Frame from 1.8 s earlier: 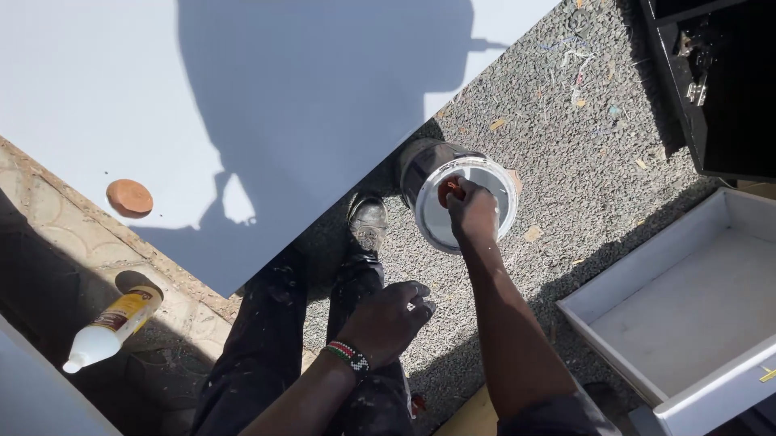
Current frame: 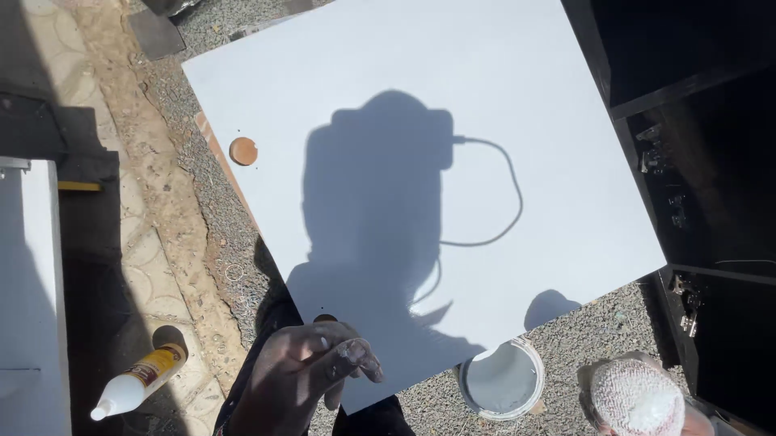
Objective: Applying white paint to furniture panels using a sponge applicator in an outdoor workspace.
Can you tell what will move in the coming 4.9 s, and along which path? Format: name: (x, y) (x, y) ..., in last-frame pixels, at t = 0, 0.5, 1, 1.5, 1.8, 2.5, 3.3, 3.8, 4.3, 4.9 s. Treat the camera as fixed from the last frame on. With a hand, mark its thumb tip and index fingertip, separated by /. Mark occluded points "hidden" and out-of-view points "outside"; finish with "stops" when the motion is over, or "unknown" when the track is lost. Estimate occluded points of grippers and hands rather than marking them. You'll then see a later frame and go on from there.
orange cloth-wrapped sponge applicator: (635, 397) (428, 32) (330, 52) (399, 20) (342, 62) (315, 58) outside (247, 47) outside (153, 31)
left hand: (378, 362)/(376, 390) (131, 2)/(170, 11) outside outside/(334, 32) (303, 43)/(339, 23) outside/(326, 11) outside/(316, 25) outside/(315, 19) outside outside/(97, 78)
right hand: (627, 382)/(616, 335) (429, 12)/(439, 13) (329, 43)/(334, 66) (380, 22)/(382, 19) (342, 54)/(345, 57) (316, 53)/(315, 50) outside (256, 54)/(240, 34) outside (153, 18)/(161, 29)

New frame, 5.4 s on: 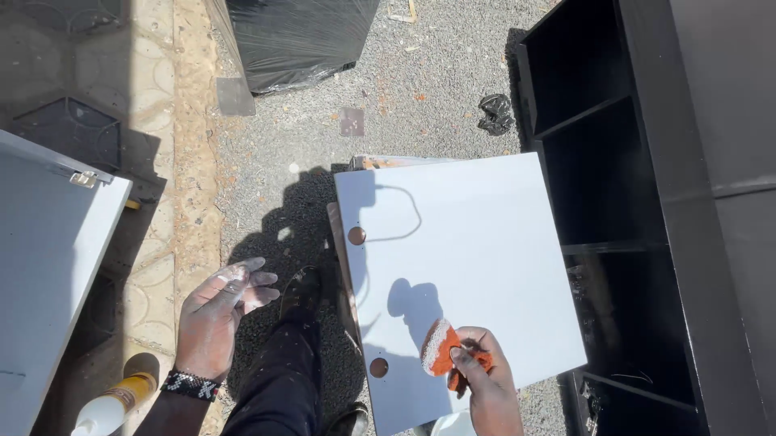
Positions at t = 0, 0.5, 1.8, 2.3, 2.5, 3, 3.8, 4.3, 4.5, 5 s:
orange cloth-wrapped sponge applicator: (446, 350) outside outside (626, 429) (622, 354) (600, 256) (592, 252) (599, 254) (593, 262) (579, 270)
large white panel with two hinge holes: (455, 285) (455, 285) (455, 285) (455, 285) (455, 285) (455, 285) (468, 266) (472, 275) (466, 291) (452, 288)
left hand: (247, 270)/(264, 261) outside outside (348, 319)/(351, 313) (347, 309)/(349, 311) (350, 315)/(345, 343) (339, 306)/(350, 334) (343, 303)/(355, 343) (330, 299)/(346, 339) (333, 291)/(340, 305)
right hand: (457, 349)/(457, 338) outside outside outside (615, 368)/(605, 352) (591, 257)/(591, 266) (583, 254)/(580, 253) (589, 256)/(575, 262) (582, 263)/(573, 268) (571, 270)/(562, 272)

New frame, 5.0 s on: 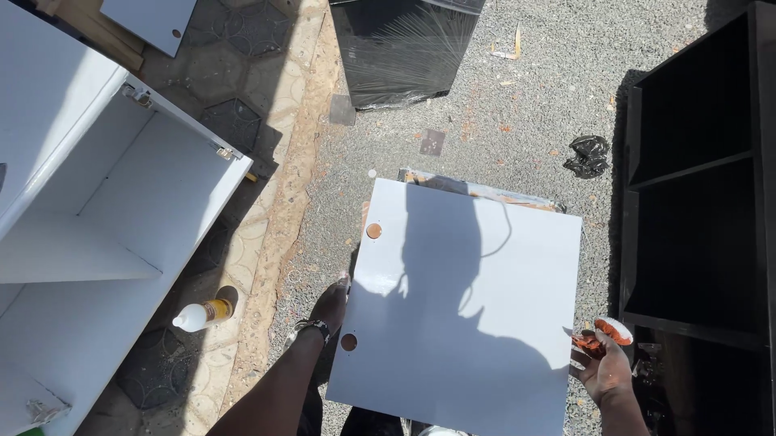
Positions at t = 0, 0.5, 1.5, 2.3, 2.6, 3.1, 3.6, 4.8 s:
orange cloth-wrapped sponge applicator: (609, 334) (608, 309) (608, 325) (497, 195) (552, 132) (572, 68) (535, 105) (502, 110)
large white panel with two hinge holes: (458, 309) (454, 311) (425, 307) (205, 87) (296, 58) (364, 55) (412, 100) (416, 107)
left hand: (343, 274)/(352, 291) (347, 252)/(351, 272) (296, 234)/(316, 258) outside (59, 113)/(78, 58) (209, 112)/(221, 83) (286, 142)/(298, 127) (343, 128)/(347, 122)
right hand: (599, 331)/(589, 332) (601, 308)/(591, 315) (592, 325)/(582, 326) (484, 179)/(472, 180) (540, 121)/(532, 119) (562, 61)/(545, 67) (530, 105)/(519, 101) (496, 108)/(493, 110)

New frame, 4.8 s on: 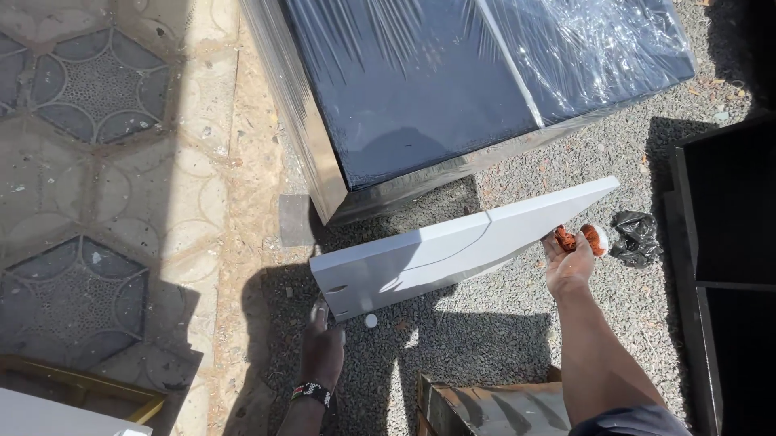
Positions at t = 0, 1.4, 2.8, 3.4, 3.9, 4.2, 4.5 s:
orange cloth-wrapped sponge applicator: (588, 240) (565, 216) hidden hidden hidden hidden hidden
large white panel with two hinge holes: (455, 252) (429, 240) (427, 272) (427, 272) (427, 272) hidden hidden
left hand: (338, 332)/(333, 296) (325, 314)/(310, 286) unknown
right hand: (578, 237)/(565, 233) (554, 218)/(550, 219) unknown

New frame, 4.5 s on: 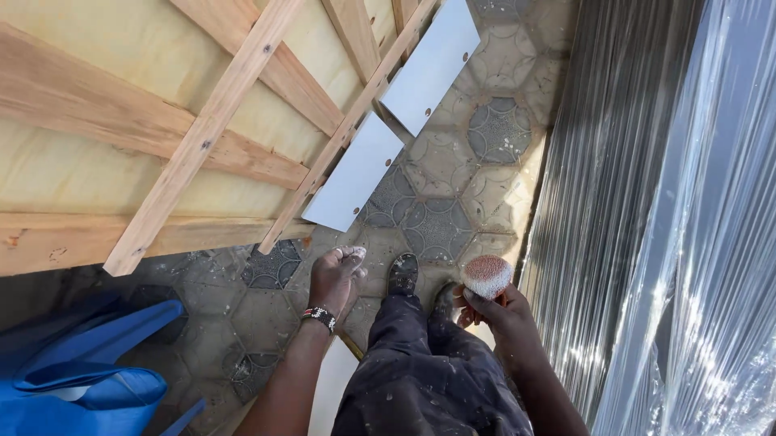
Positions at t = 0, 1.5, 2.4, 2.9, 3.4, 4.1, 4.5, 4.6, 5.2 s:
orange cloth-wrapped sponge applicator: (485, 280) (404, 197) (413, 201) (566, 139) outside outside outside outside outside
narrow white panel with two hinge holes: (354, 172) (359, 173) (370, 172) (484, 160) (667, 243) outside outside outside outside
left hand: (363, 256)/(363, 256) (348, 182)/(341, 177) (359, 190)/(360, 183) (463, 166)/(472, 156) (598, 281)/(631, 249) outside outside outside outside
right hand: (467, 294)/(462, 284) (395, 201)/(393, 198) (405, 207)/(401, 202) (565, 152)/(542, 133) outside outside outside outside outside

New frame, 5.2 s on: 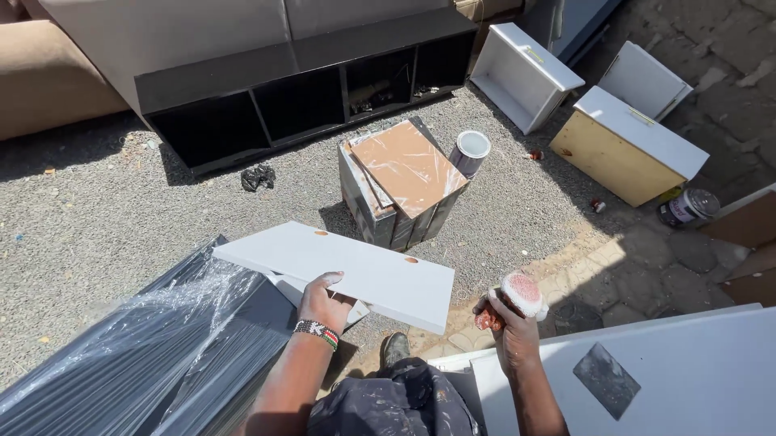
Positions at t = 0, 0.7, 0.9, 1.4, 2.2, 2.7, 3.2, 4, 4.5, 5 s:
orange cloth-wrapped sponge applicator: (518, 298) (542, 172) (562, 161) (560, 105) (529, 86) (554, 48) (531, 77) (490, 83) (479, 99) (501, 93)
narrow white panel with two hinge holes: (346, 271) (406, 174) (424, 166) (430, 147) (432, 115) (452, 133) (411, 149) (427, 145) (433, 128) (434, 134)
left hand: (340, 282)/(336, 272) (407, 178)/(399, 176) (420, 165)/(414, 165) (433, 151)/(423, 149) (447, 128)/(438, 125) (463, 132)/(454, 135) (421, 159)/(409, 156) (430, 141)/(428, 145) (431, 126)/(429, 124) (438, 129)/(434, 136)
right hand: (490, 294)/(491, 297) (519, 179)/(515, 181) (539, 164)/(535, 160) (539, 106)/(535, 100) (518, 91)/(508, 82) (540, 53)/(529, 49) (523, 88)/(514, 80) (481, 90)/(472, 92) (470, 100)/(464, 108) (492, 95)/(483, 100)

